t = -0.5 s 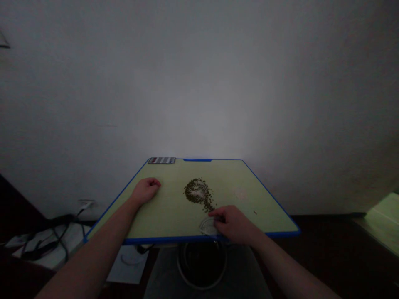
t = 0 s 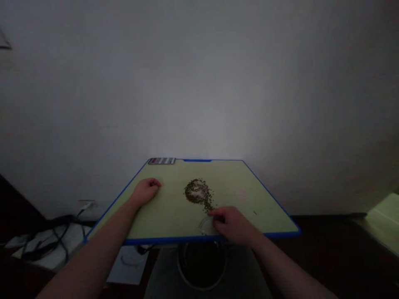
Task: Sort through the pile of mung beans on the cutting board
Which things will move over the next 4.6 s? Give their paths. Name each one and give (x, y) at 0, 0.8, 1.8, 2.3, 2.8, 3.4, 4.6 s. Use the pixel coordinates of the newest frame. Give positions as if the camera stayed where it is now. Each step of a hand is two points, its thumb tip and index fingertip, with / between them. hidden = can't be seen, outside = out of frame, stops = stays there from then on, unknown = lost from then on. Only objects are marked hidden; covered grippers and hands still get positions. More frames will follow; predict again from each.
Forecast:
clear plastic scraper: (209, 225) (235, 209) (231, 213) (228, 210) (236, 203) (224, 206) (228, 208)
right hand: (218, 221)/(207, 214) (241, 206)/(235, 198) (239, 213)/(233, 209) (234, 210)/(228, 206) (242, 202)/(237, 198) (230, 204)/(223, 198) (234, 205)/(228, 200)

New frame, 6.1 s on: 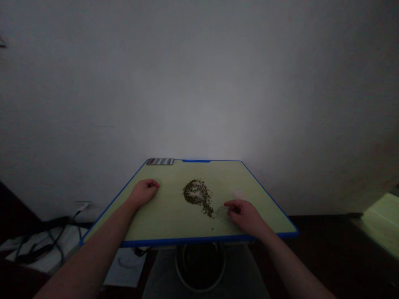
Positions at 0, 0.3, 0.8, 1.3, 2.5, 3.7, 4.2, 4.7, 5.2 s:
clear plastic scraper: (223, 214) (221, 217) (226, 215) (225, 215) (224, 212) (221, 209) (225, 204) (221, 205) (219, 206)
right hand: (231, 211)/(224, 206) (229, 214)/(222, 208) (233, 212)/(227, 206) (232, 212)/(226, 206) (231, 210)/(225, 203) (227, 206)/(221, 200) (231, 202)/(226, 196) (228, 203)/(221, 198) (226, 203)/(219, 198)

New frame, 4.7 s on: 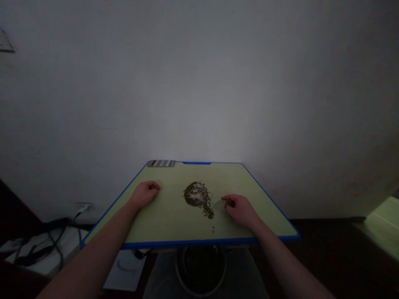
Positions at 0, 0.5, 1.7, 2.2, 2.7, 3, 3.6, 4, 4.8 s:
clear plastic scraper: (221, 208) (220, 208) (235, 201) (231, 203) (221, 210) (221, 214) (223, 218) (222, 216) (221, 220)
right hand: (228, 205)/(222, 200) (226, 206)/(220, 200) (240, 199)/(236, 192) (235, 198)/(230, 191) (228, 206)/(221, 200) (229, 212)/(223, 207) (231, 215)/(224, 209) (230, 214)/(224, 208) (229, 217)/(222, 211)

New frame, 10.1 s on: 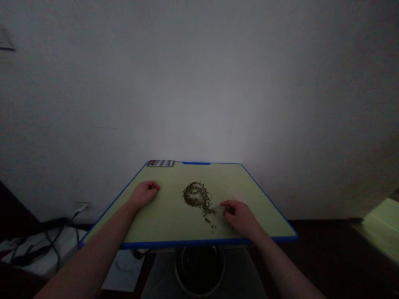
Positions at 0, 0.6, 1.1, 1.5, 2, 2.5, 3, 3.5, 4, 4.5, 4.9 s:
clear plastic scraper: (220, 213) (225, 214) (226, 215) (228, 213) (235, 211) (225, 214) (231, 213) (230, 210) stops
right hand: (227, 212)/(221, 205) (231, 213)/(225, 206) (232, 213)/(226, 206) (235, 211)/(230, 204) (242, 210)/(236, 203) (233, 213)/(226, 206) (239, 211)/(233, 204) (236, 208)/(231, 201) (237, 208)/(232, 201) (237, 208)/(231, 200) (238, 204)/(233, 197)

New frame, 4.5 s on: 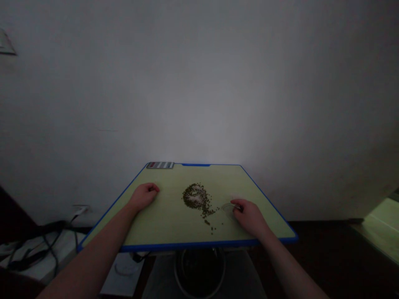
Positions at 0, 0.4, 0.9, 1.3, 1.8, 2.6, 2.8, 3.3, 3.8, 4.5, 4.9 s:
clear plastic scraper: (229, 211) (231, 210) (234, 201) (224, 206) (221, 209) (222, 211) (224, 211) (228, 210) (225, 210) (223, 205) (222, 211)
right hand: (237, 209)/(231, 202) (237, 206)/(232, 199) (240, 200)/(235, 193) (230, 204)/(224, 198) (228, 205)/(221, 200) (230, 208)/(224, 203) (231, 208)/(225, 202) (235, 207)/(229, 201) (231, 208)/(226, 201) (229, 202)/(223, 196) (229, 209)/(223, 203)

